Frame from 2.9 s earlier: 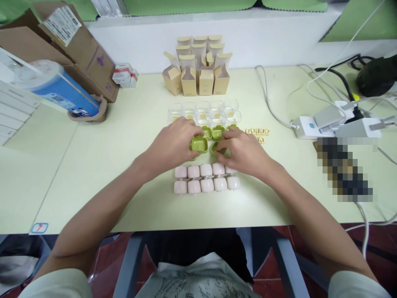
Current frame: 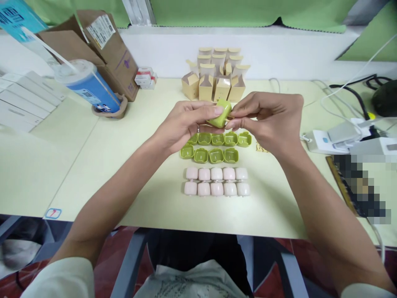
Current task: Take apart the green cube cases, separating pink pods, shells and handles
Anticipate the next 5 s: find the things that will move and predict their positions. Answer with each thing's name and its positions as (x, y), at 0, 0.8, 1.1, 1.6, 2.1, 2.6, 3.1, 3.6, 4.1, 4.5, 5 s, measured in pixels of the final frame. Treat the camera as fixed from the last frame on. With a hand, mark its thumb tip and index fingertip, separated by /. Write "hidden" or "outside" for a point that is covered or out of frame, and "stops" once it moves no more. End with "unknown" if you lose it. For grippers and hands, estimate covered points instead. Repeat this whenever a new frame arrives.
green cube case: (220, 113) (223, 116) (225, 123) (217, 137) (222, 138) (219, 132) (227, 151) (212, 150) (215, 157) stops
small yellow handle: hidden hidden hidden (219, 130) (298, 135) (280, 150) (280, 151) stops
green cube case: (231, 156) (231, 156) (231, 156) (231, 156) (231, 156) (231, 156) (231, 156) (231, 156) (236, 155) (240, 154) (244, 153)
left hand: (230, 104)/(223, 119) (232, 109)/(225, 124) (233, 118)/(223, 130) (219, 140)/(216, 118) (220, 146)/(228, 134) (218, 142)/(227, 127) (224, 159)/(244, 131) (207, 140)/(212, 138) (190, 158)/(194, 157) (193, 160)/(197, 161) (197, 157)/(197, 161)
right hand: (221, 117)/(234, 122) (215, 122)/(228, 129) (209, 134)/(218, 119) (213, 135)/(211, 131) (295, 137)/(297, 131) (284, 153)/(277, 152) (246, 163)/(236, 163) (247, 155)/(239, 150) (216, 146)/(212, 142) (225, 140)/(216, 142) (254, 151)/(248, 150)

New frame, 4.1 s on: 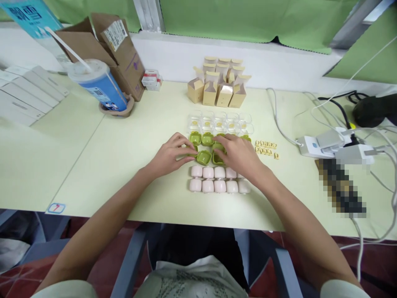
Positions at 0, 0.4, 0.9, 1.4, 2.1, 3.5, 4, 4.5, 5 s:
green cube case: (219, 156) (219, 156) (219, 156) (230, 155) hidden hidden (234, 153) stops
green cube case: (237, 155) (240, 155) (243, 155) hidden hidden hidden (248, 154) stops
left hand: (195, 157)/(198, 156) (197, 159)/(200, 160) (201, 157)/(200, 160) (202, 157)/(200, 159) (205, 156)/(205, 154) (189, 140)/(191, 143) (197, 137)/(196, 140) (203, 142)/(207, 146) (207, 147)/(207, 145)
right hand: (218, 147)/(215, 143) (228, 142)/(218, 143) (253, 153)/(247, 152) (234, 160)/(229, 162) (222, 163)/(221, 164) (230, 141)/(222, 147) (230, 141)/(225, 143) (238, 143)/(233, 149) (228, 145)/(224, 146)

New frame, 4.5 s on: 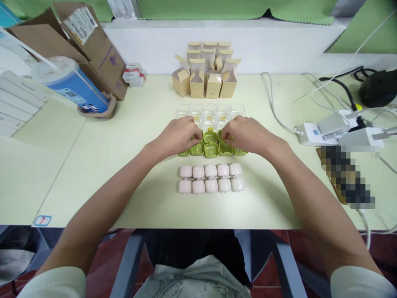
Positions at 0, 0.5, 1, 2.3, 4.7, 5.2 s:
left hand: (193, 139)/(197, 144) (197, 144)/(198, 142) (194, 140)/(199, 139) (189, 121)/(190, 118) (196, 113)/(197, 117) (197, 187)/(196, 158)
right hand: (230, 138)/(226, 145) (219, 141)/(216, 142) (217, 139)/(214, 142) (248, 115)/(240, 117) (209, 114)/(206, 117) (224, 175)/(227, 149)

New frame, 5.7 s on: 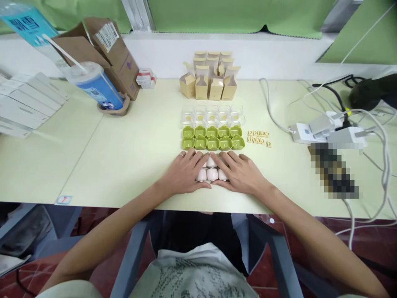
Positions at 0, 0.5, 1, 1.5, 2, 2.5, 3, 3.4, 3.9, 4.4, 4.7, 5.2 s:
left hand: (212, 187)/(206, 154) (212, 179)/(206, 152) (207, 180)/(203, 157) (197, 174)/(200, 169) (195, 172)/(199, 168) (196, 173)/(199, 167) (192, 175)/(192, 162) (178, 118)/(179, 121) (179, 131)/(186, 133) (176, 135)/(184, 137) (174, 131)/(182, 133) (176, 132)/(181, 134)
right hand: (210, 183)/(211, 154) (211, 176)/(212, 151) (218, 184)/(221, 156) (232, 175)/(228, 169) (236, 174)/(236, 164) (270, 144)/(271, 141) (292, 133)/(284, 130) (263, 116)/(256, 116) (249, 130)/(247, 129) (248, 131)/(244, 124) (252, 127)/(250, 125) (252, 127)/(251, 128)

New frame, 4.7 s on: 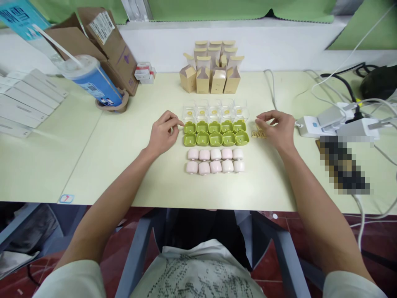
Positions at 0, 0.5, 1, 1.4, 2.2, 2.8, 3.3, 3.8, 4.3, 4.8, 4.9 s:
green cube case: (189, 127) (189, 127) (189, 127) (189, 127) (189, 127) (189, 127) (185, 128) (195, 130) (209, 146) stops
small yellow handle: (254, 127) (254, 127) (254, 127) (254, 127) (254, 127) (253, 127) (277, 105) (235, 125) hidden hidden hidden
left hand: (175, 126)/(184, 128) (177, 127)/(183, 129) (177, 126)/(183, 128) (177, 127)/(183, 129) (173, 125)/(181, 125) (179, 133)/(189, 131) (182, 131)/(179, 133) (202, 139)/(190, 123) (216, 155)/(213, 129) (217, 161)/(207, 125) (216, 161)/(207, 125)
right hand: (257, 120)/(255, 118) (256, 121)/(255, 122) (254, 121)/(254, 122) (264, 111)/(261, 116) (285, 102)/(275, 109) (252, 125)/(251, 125) (279, 104)/(274, 102) (234, 130)/(234, 119) (213, 148)/(209, 151) (214, 146)/(209, 151) (215, 145)/(210, 150)

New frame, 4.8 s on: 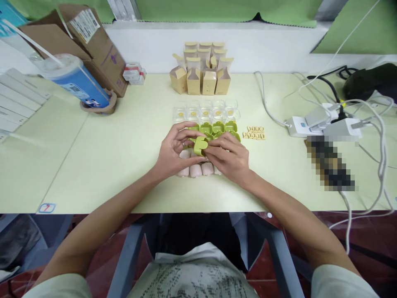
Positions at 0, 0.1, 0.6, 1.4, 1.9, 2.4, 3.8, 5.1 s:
green cube case: (200, 147) (201, 148) (203, 147) (202, 151) (201, 148) (201, 152) (203, 155) (206, 158)
left hand: (207, 164)/(196, 127) (207, 164)/(196, 127) (204, 164)/(195, 127) (208, 167)/(198, 132) (204, 163)/(195, 128) (197, 152)/(200, 128) (198, 154)/(203, 130) (203, 163)/(199, 141)
right hand: (204, 149)/(199, 154) (205, 148)/(199, 152) (203, 150)/(199, 157) (207, 149)/(202, 154) (203, 151)/(200, 154) (204, 155)/(201, 157) (205, 154)/(201, 158) (202, 164)/(201, 150)

